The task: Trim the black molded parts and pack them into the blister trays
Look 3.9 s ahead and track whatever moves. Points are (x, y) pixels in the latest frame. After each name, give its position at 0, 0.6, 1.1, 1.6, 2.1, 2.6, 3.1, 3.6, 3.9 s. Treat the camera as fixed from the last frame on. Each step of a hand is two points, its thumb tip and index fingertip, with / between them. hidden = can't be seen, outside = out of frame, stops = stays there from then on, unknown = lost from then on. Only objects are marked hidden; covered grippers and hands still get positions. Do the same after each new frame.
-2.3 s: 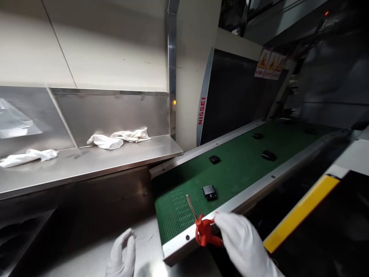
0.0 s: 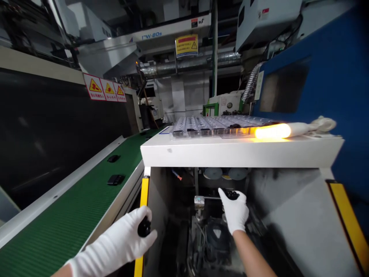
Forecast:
black molded part: (144, 227) (193, 194) (198, 193) (200, 195) (197, 193) (189, 209) hidden hidden hidden
black molded part: (232, 195) (227, 195) (226, 195) (227, 197) (227, 196) (236, 197) (222, 194) (208, 191) (210, 191)
left hand: (152, 217)/(146, 216) (203, 190)/(195, 188) (206, 190)/(201, 188) (206, 191)/(200, 188) (208, 189)/(203, 191) (188, 206)/(184, 201) (170, 240)/(172, 235) (158, 267)/(162, 263) outside/(163, 273)
right hand: (221, 189)/(233, 194) (221, 190)/(229, 192) (221, 190)/(229, 191) (222, 191)/(229, 192) (222, 192)/(230, 192) (222, 195)/(231, 195) (219, 205)/(226, 194) (193, 194)/(200, 185) (195, 196)/(203, 185)

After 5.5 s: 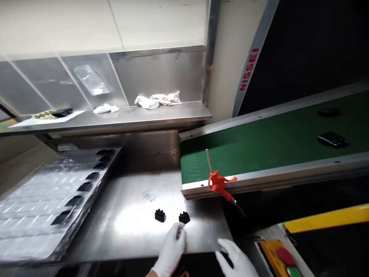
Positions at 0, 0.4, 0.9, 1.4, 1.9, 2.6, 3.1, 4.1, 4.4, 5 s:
black molded part: (160, 215) (155, 217) (154, 224) (153, 236) (155, 242) (161, 239) (160, 241) (164, 237) (162, 238) (158, 228)
black molded part: (184, 219) (180, 220) (174, 222) (172, 225) (177, 233) (185, 230) (175, 232) (178, 239) (178, 244) (183, 231)
left hand: (183, 231)/(185, 228) (158, 225)/(156, 209) unknown
right hand: (222, 254)/(218, 243) (185, 227)/(179, 210) (174, 226)/(177, 223) (171, 227)/(170, 222) (182, 227)/(175, 218) (181, 231)/(184, 213) (181, 231)/(177, 223) (177, 237)/(178, 229) (177, 238)/(175, 240) (183, 224)/(180, 228)

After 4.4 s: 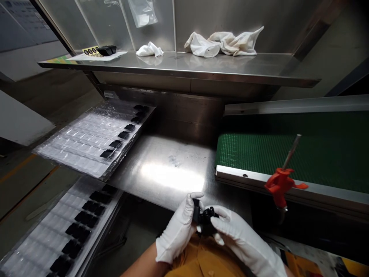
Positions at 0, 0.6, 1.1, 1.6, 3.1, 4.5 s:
red air blow gun: (281, 184) (281, 184) (281, 184) (281, 184) (292, 212) (200, 269)
black molded part: (196, 212) (195, 202) (195, 200) (183, 196) (178, 236) hidden
black molded part: (208, 220) (214, 209) (216, 204) (208, 200) (203, 196) (203, 196)
left hand: (190, 195)/(202, 195) (197, 197)/(200, 197) (185, 188)/(199, 189) (192, 198)/(190, 191) (181, 226)/(180, 221) unknown
right hand: (211, 217)/(205, 214) (218, 205)/(210, 205) (225, 200)/(212, 197) (205, 205)/(206, 197) (267, 207)/(267, 181) outside/(207, 270)

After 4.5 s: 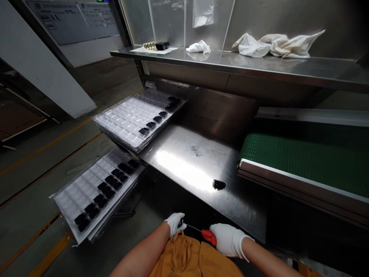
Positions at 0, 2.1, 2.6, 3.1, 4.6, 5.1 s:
red air blow gun: (209, 236) (206, 230) (205, 229) (203, 229) (314, 188) (337, 186)
black molded part: hidden hidden (179, 217) (178, 217) (198, 197) (202, 198)
right hand: (215, 250)/(214, 242) (212, 242)/(211, 234) (211, 241)/(209, 233) (211, 242)/(209, 234) (289, 185)/(300, 171) (302, 181)/(333, 188)

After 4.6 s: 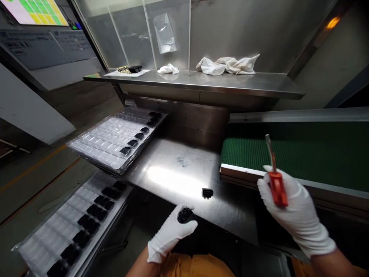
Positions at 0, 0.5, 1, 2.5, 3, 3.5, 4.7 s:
red air blow gun: (277, 188) (296, 181) (290, 182) (290, 182) (266, 210) (242, 237) (216, 246)
black molded part: (185, 215) (187, 216) (189, 223) (156, 211) (189, 207) (177, 219) (180, 240)
left hand: (196, 224)/(193, 210) (202, 226)/(193, 208) (180, 199)/(195, 206) (157, 211)/(171, 204) (191, 224)/(197, 204) (184, 230)/(183, 215) (175, 253)/(182, 232)
right hand: (259, 188)/(265, 173) (271, 181)/(294, 183) (264, 209)/(272, 193) unknown

